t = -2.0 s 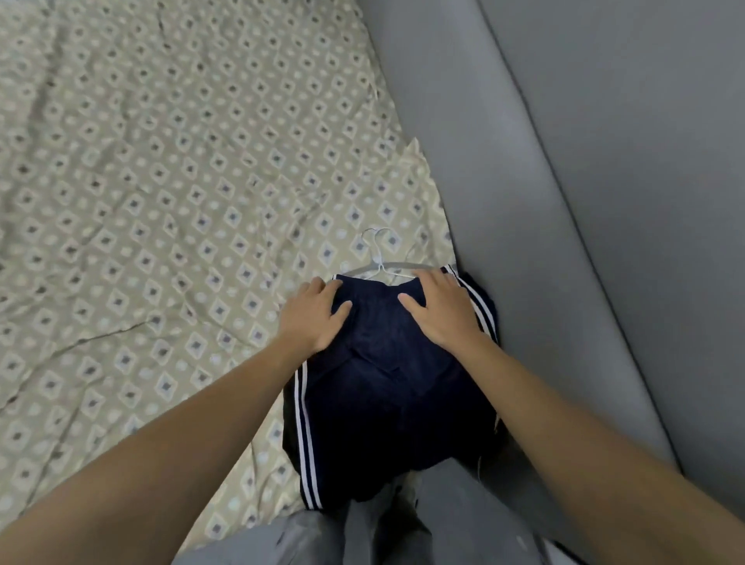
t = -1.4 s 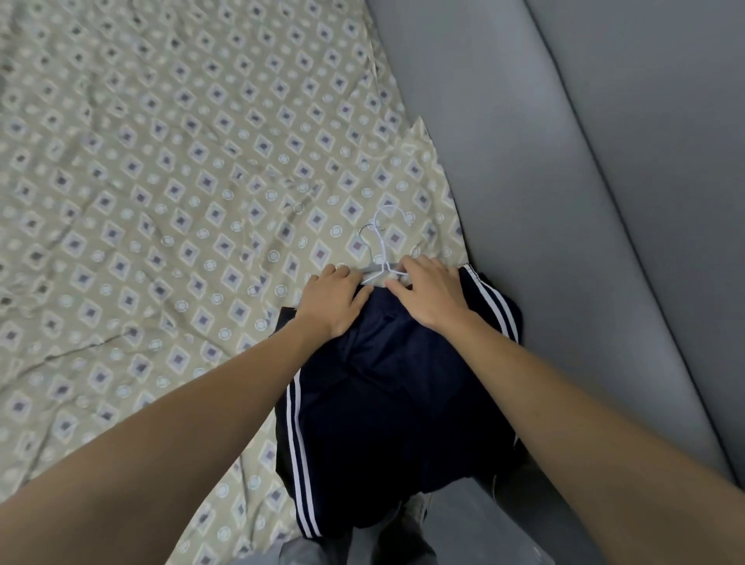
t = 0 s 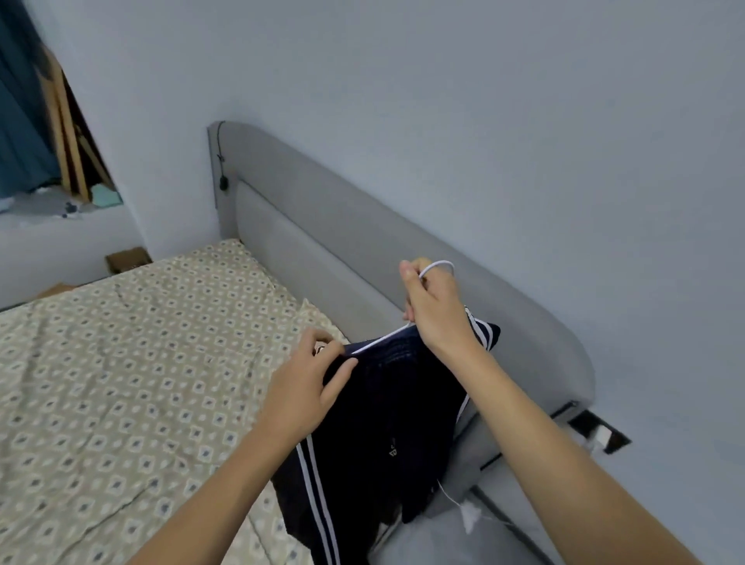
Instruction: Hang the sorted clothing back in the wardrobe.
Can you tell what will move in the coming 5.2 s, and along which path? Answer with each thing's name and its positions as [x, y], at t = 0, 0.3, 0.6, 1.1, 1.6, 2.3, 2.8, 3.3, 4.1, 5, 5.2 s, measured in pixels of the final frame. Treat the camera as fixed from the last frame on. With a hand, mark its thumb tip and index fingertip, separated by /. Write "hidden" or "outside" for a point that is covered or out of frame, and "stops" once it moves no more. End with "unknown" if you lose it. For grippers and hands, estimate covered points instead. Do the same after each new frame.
navy white-striped shorts on white hanger: [378, 425] [431, 506] outside hidden hidden hidden hidden hidden hidden hidden hidden
left hand: [354, 359]/[341, 360] [434, 411]/[401, 406] outside unknown
right hand: [404, 262]/[416, 292] [548, 311]/[550, 355] outside unknown

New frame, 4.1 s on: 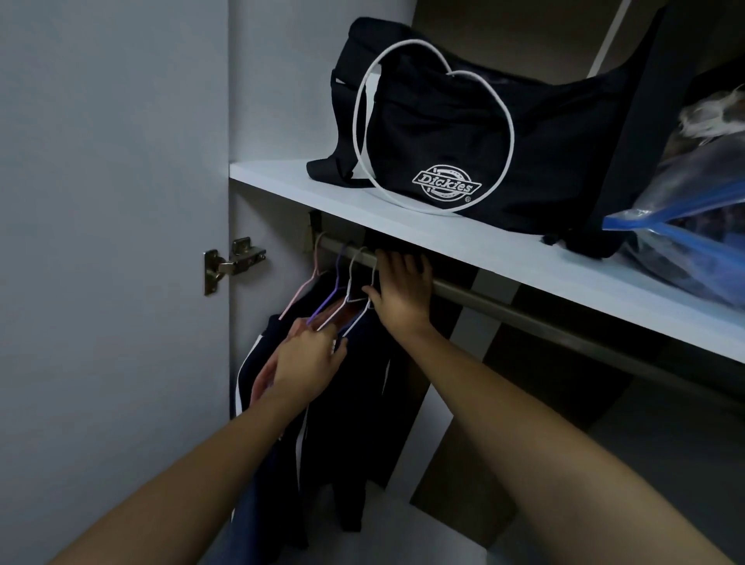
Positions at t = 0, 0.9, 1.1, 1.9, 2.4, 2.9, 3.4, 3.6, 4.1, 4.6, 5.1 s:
navy white-striped shorts on white hanger: [343, 419] [336, 361] stops
left hand: [345, 339]/[331, 344] [202, 422]/[191, 349] [105, 521]/[69, 421] unknown
right hand: [369, 292]/[385, 256] [285, 371]/[308, 312] [185, 478]/[215, 390] unknown

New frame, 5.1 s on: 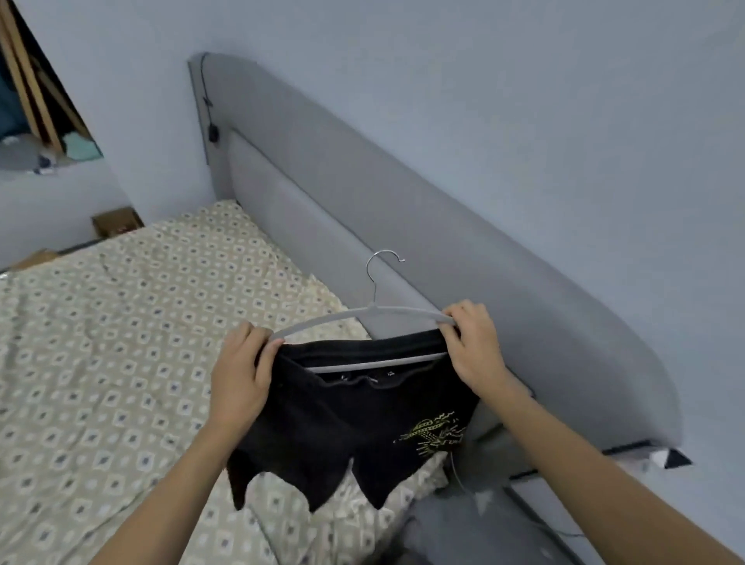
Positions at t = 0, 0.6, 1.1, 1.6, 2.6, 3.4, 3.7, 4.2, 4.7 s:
black yellow-print shorts on grey hanger: [355, 414] [479, 529] outside outside hidden hidden hidden hidden hidden
left hand: [274, 338]/[272, 355] [366, 386]/[344, 418] outside unknown
right hand: [441, 319]/[441, 326] [677, 461]/[666, 449] unknown

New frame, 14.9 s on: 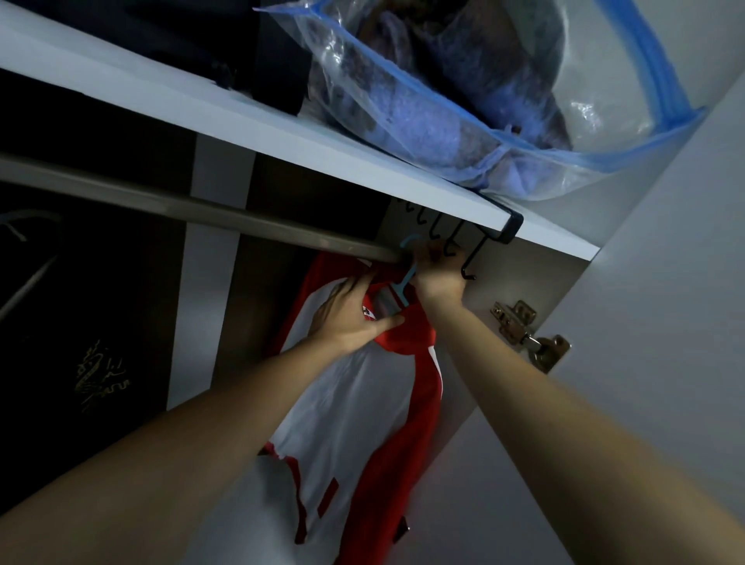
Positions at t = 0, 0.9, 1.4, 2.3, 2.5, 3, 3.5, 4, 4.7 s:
red and white jacket on blue hanger: [355, 414] [366, 420] [411, 441] [411, 441] [411, 441] hidden hidden hidden hidden
left hand: [400, 316]/[380, 268] [417, 324]/[390, 287] [429, 367]/[365, 304] unknown
right hand: [416, 240]/[418, 251] [424, 295]/[433, 263] [441, 348]/[467, 303] unknown

